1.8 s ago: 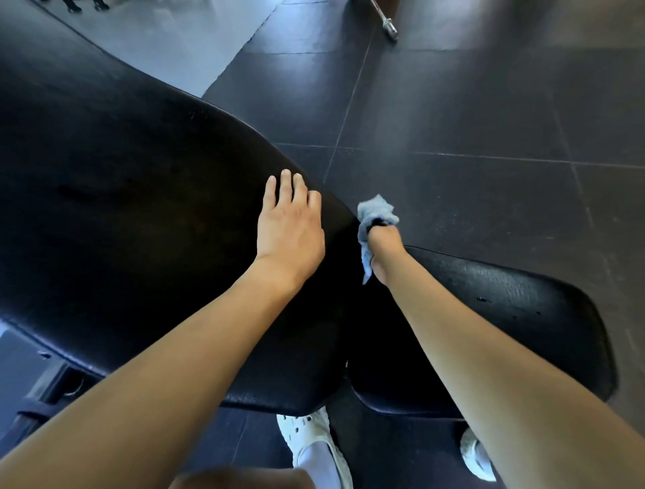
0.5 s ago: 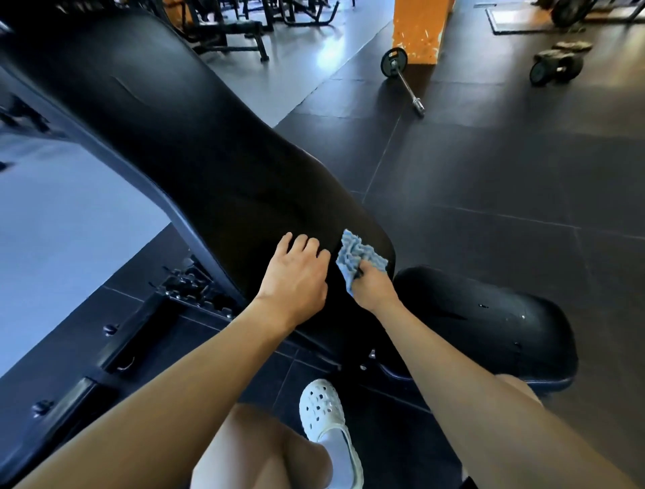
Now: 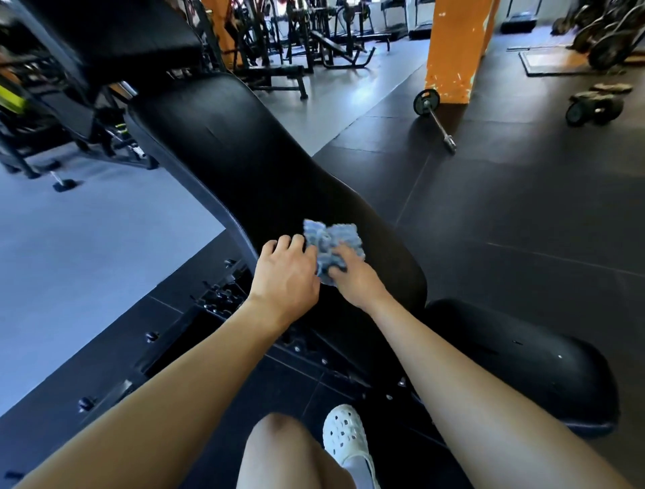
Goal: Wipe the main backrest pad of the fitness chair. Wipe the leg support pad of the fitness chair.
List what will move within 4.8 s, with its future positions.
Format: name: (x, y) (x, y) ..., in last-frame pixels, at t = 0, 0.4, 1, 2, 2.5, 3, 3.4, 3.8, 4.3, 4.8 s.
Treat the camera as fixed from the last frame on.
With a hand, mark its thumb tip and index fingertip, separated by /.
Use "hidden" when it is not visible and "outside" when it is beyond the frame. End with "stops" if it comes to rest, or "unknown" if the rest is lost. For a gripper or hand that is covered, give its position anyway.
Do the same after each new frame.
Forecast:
blue striped cleaning rag: (332, 244) (310, 226) (369, 319) (506, 418) (494, 413) (483, 410) (469, 400) (469, 392) (449, 349) (445, 364)
left hand: (309, 270)/(305, 259) (301, 279)/(298, 268) (355, 313)/(346, 303) (477, 349)/(488, 368) (464, 343)/(455, 359) (459, 373)/(447, 350) (433, 350)/(440, 353) (415, 371)/(415, 356) (398, 365)/(397, 358) (406, 373)/(400, 359)
right hand: (331, 267)/(329, 247) (304, 250)/(299, 233) (362, 343)/(355, 322) (505, 417)/(515, 376) (523, 387)/(494, 390) (507, 419)/(502, 395) (495, 387)/(506, 391) (462, 424)/(463, 397) (425, 368)/(429, 344) (421, 385)/(425, 360)

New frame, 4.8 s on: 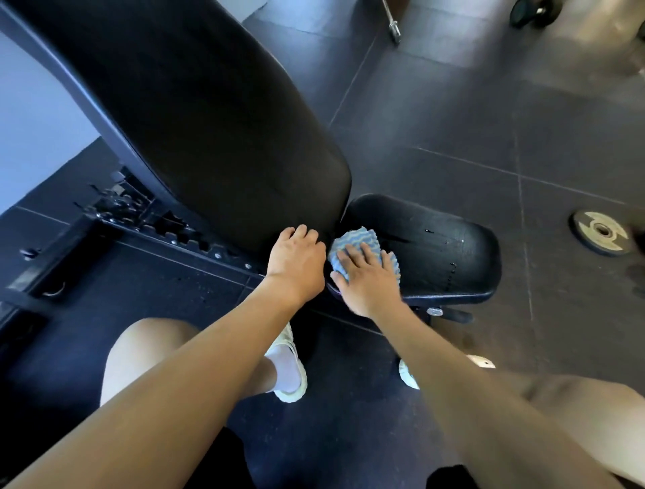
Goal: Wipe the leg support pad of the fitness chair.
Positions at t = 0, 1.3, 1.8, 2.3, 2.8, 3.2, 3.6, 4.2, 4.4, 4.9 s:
blue striped cleaning rag: (361, 252) (425, 280) (461, 268) (488, 257) (495, 254) (458, 300) (418, 304) (359, 307) (332, 314) (347, 268)
left hand: (320, 262)/(315, 249) (379, 304)/(378, 289) (392, 310)/(397, 280) (393, 309)/(398, 287) (388, 306)/(397, 285) (385, 312)/(398, 282) (359, 314)/(377, 278) (332, 311)/(339, 285) (309, 292)/(316, 273) (301, 281)/(310, 265)
right hand: (336, 273)/(342, 250) (418, 307)/(414, 277) (449, 296)/(447, 268) (468, 277)/(474, 258) (478, 275)/(492, 262) (440, 299)/(452, 292) (397, 282)/(401, 292) (371, 297)/(366, 301) (343, 288)/(330, 294) (338, 299)/(334, 275)

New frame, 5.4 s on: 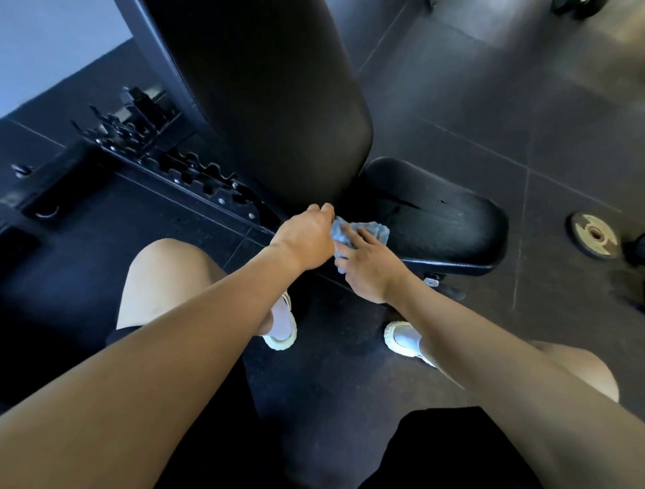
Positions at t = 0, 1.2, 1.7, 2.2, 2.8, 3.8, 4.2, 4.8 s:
blue striped cleaning rag: (358, 235) (379, 173) (372, 163) (371, 162) (392, 154) (409, 160) (425, 166) (431, 168)
left hand: (328, 236)/(329, 221) (367, 197)/(360, 196) (366, 197)/(359, 199) (370, 186)/(367, 192) (381, 188)/(378, 195) (380, 184)/(371, 188) (395, 182)/(387, 188) (394, 188)/(387, 191)
right hand: (349, 272)/(343, 264) (373, 199)/(367, 185) (366, 185)/(360, 177) (369, 189)/(358, 181) (389, 172)/(387, 163) (369, 162)/(370, 166) (427, 163)/(429, 172) (426, 189)/(425, 177)

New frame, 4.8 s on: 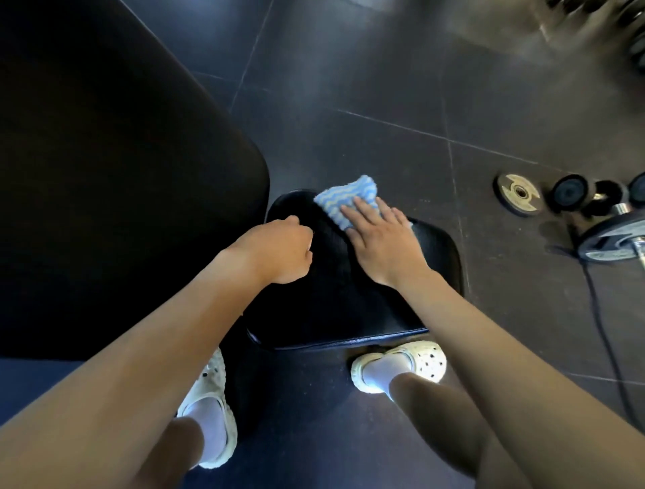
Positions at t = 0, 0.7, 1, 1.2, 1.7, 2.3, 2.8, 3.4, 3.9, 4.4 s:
blue striped cleaning rag: (351, 201) (340, 244) (353, 226) (339, 236) (384, 225) (415, 218) (383, 209) (395, 213) (430, 225) (429, 229)
left hand: (309, 248)/(303, 249) (311, 259)/(304, 260) (311, 261)/(310, 254) (306, 258)/(304, 251) (342, 263)/(341, 254) (368, 257)/(368, 238) (373, 252)/(368, 234) (389, 263)/(378, 240) (404, 285)/(400, 255) (397, 291)/(397, 255)
right hand: (351, 230)/(347, 210) (320, 293)/(311, 264) (353, 258)/(346, 232) (323, 278)/(320, 248) (368, 262)/(367, 235) (404, 244)/(410, 227) (392, 221)/(388, 212) (402, 220)/(405, 216) (422, 240)/(426, 221) (421, 251)/(418, 236)

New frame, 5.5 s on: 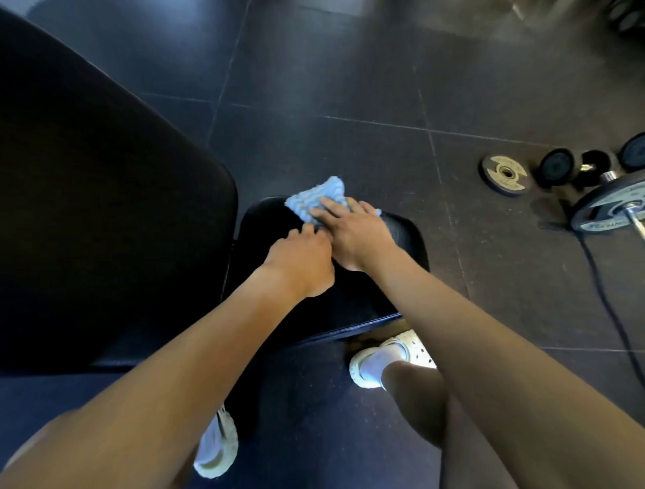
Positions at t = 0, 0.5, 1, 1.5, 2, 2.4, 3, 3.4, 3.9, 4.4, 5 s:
blue striped cleaning rag: (321, 200) (403, 219) (384, 210) (431, 281) (427, 264) (425, 293) (343, 307) (332, 280) (265, 271) (254, 255) (312, 323)
left hand: (330, 261)/(320, 240) (366, 280)/(360, 251) (362, 279)/(359, 247) (333, 345)/(335, 300) (326, 355)/(329, 314) (326, 358)/(327, 317) (274, 361)/(274, 319) (266, 346)/(264, 312) (250, 330)/(248, 303) (213, 346)/(223, 320) (245, 366)/(251, 334)
right hand: (327, 229)/(321, 206) (406, 252)/(405, 227) (399, 220)/(394, 214) (398, 324)/(408, 299) (422, 300)/(451, 270) (385, 330)/(401, 310) (345, 311)/(343, 307) (312, 325)/(313, 288) (256, 323)/(250, 283) (240, 307)/(229, 278) (357, 345)/(313, 329)

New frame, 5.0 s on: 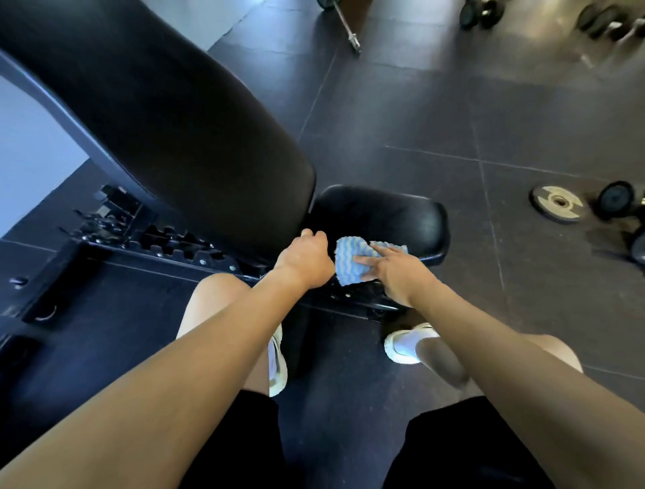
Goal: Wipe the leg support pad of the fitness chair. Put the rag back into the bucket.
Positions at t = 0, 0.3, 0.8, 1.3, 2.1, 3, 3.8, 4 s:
blue striped cleaning rag: (360, 259) (370, 251) (384, 203) (397, 163) (447, 79) hidden hidden hidden
left hand: (318, 257)/(322, 246) (344, 252)/(350, 239) (369, 161)/(365, 161) (447, 48)/(386, 114) (445, 48)/(440, 51) unknown
right hand: (391, 278)/(360, 265) (395, 259)/(371, 257) (382, 148)/(392, 156) (414, 147)/(406, 133) (462, 60)/(441, 57) unknown

